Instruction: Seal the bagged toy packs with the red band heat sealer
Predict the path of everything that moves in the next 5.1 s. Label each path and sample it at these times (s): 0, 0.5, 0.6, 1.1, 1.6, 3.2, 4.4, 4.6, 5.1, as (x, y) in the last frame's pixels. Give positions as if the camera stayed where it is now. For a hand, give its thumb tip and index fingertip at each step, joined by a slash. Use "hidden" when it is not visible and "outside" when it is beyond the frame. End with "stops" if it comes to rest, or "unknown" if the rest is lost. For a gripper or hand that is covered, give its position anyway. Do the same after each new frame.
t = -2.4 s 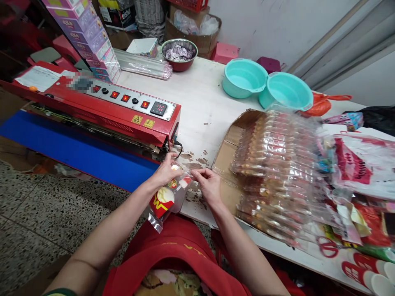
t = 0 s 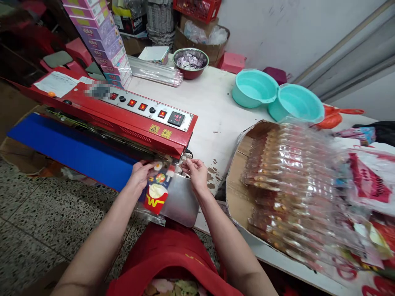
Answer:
clear bagged fries toy pack: (157, 190) (119, 172) hidden hidden hidden hidden hidden hidden hidden
clear bagged fries toy pack: hidden (279, 176) (278, 176) (302, 189) (225, 208) (110, 170) (110, 170) hidden hidden
clear bagged fries toy pack: hidden hidden hidden hidden hidden (324, 172) (183, 224) (170, 216) (158, 193)
left hand: (158, 163)/(152, 160) (154, 167)/(147, 157) (160, 169)/(153, 161) (243, 186)/(237, 172) (237, 174)/(227, 174) unknown
right hand: (186, 160)/(188, 162) (292, 192)/(295, 191) (297, 190)/(299, 192) (347, 185)/(343, 185) (250, 191)/(248, 189) (300, 175)/(301, 174) (192, 177)/(195, 175) (185, 175)/(189, 172) (184, 161)/(191, 158)

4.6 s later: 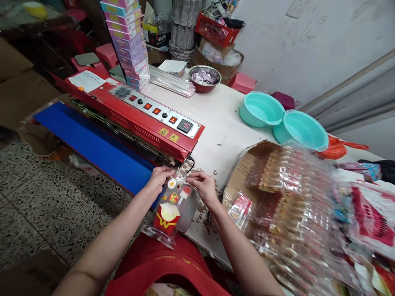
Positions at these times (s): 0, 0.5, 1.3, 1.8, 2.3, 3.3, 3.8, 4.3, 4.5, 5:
clear bagged fries toy pack: (170, 208) (160, 188) (109, 158) (64, 131) (64, 131) hidden hidden hidden hidden hidden
clear bagged fries toy pack: hidden hidden (337, 199) hidden (182, 217) hidden hidden (88, 143) (88, 143) hidden
clear bagged fries toy pack: hidden hidden hidden hidden hidden hidden (305, 175) (272, 232) (259, 251) (202, 238)
left hand: (179, 170)/(175, 170) (160, 165)/(153, 161) (193, 178)/(190, 171) (221, 176)/(215, 174) (186, 176)/(183, 175) unknown
right hand: (186, 178)/(189, 176) (187, 165)/(193, 163) (322, 185)/(320, 185) (229, 192)/(231, 191) (195, 184)/(199, 183) (234, 170)/(243, 166) (307, 178)/(307, 182) (253, 194)/(252, 190) (224, 190)/(224, 188) (204, 188)/(205, 188)

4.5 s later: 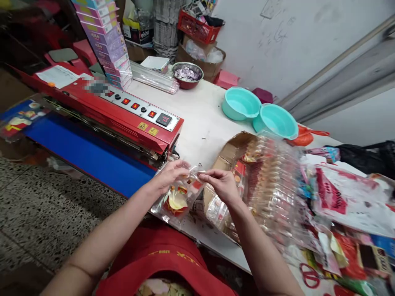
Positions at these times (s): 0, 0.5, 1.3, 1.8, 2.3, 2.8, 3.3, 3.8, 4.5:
clear bagged fries toy pack: (179, 197) (147, 201) (146, 195) (145, 189) (138, 187) (135, 184) (136, 173) (103, 151) (50, 116)
clear bagged fries toy pack: hidden hidden hidden hidden hidden hidden hidden (264, 150) (213, 172)
left hand: (191, 172)/(192, 165) (174, 184)/(172, 163) (168, 176)/(165, 173) (166, 177)/(163, 171) (165, 162)/(163, 166) (159, 161)/(153, 161) (139, 158)/(133, 153) (142, 168)/(137, 166) (204, 160)/(197, 149)
right hand: (200, 176)/(201, 174) (183, 177)/(186, 177) (179, 174)/(181, 175) (179, 172)/(181, 172) (173, 173)/(175, 173) (169, 167)/(176, 163) (177, 156)/(183, 157) (277, 155)/(278, 154) (245, 157)/(243, 158)

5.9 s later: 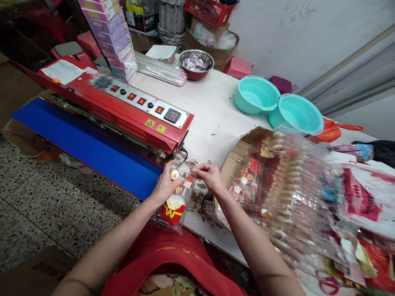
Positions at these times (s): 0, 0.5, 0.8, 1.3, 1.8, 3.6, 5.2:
clear bagged fries toy pack: (176, 198) (170, 201) (165, 196) hidden hidden hidden hidden
clear bagged fries toy pack: hidden hidden hidden hidden (284, 143) (283, 144) (162, 196)
left hand: (184, 178)/(175, 161) (176, 162)/(172, 165) (170, 159)/(165, 161) unknown
right hand: (191, 169)/(194, 170) (184, 172)/(187, 172) (181, 167)/(186, 164) (219, 149)/(228, 144) (306, 140)/(308, 143) (298, 147)/(299, 148) (179, 165)/(184, 163)

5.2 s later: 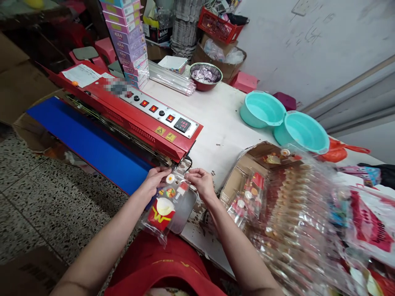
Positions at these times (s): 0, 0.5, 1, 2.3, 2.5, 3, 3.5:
clear bagged fries toy pack: (276, 157) (289, 156) (297, 156) (181, 210) (173, 207) (171, 210) (170, 213)
right hand: (185, 174)/(190, 172) (251, 157)/(264, 153) (307, 152)/(310, 155) (203, 188)/(205, 187) (199, 190)/(200, 189) (195, 186)/(196, 186) (189, 188)/(191, 187)

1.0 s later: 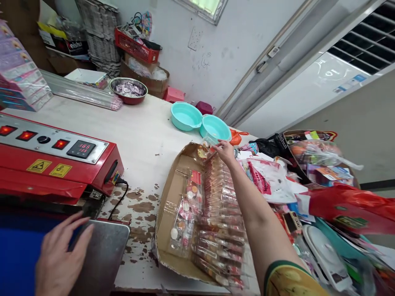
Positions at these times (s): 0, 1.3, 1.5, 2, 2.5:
clear bagged fries toy pack: (207, 151) outside outside outside outside
left hand: (92, 226)/(90, 220) (87, 234)/(101, 220) (91, 230)/(95, 219) (86, 228)/(93, 214) (86, 220)/(88, 219)
right hand: (213, 146)/(215, 148) (117, 221)/(123, 218) (110, 228)/(119, 223) (108, 223)/(115, 220) (97, 230)/(106, 225)

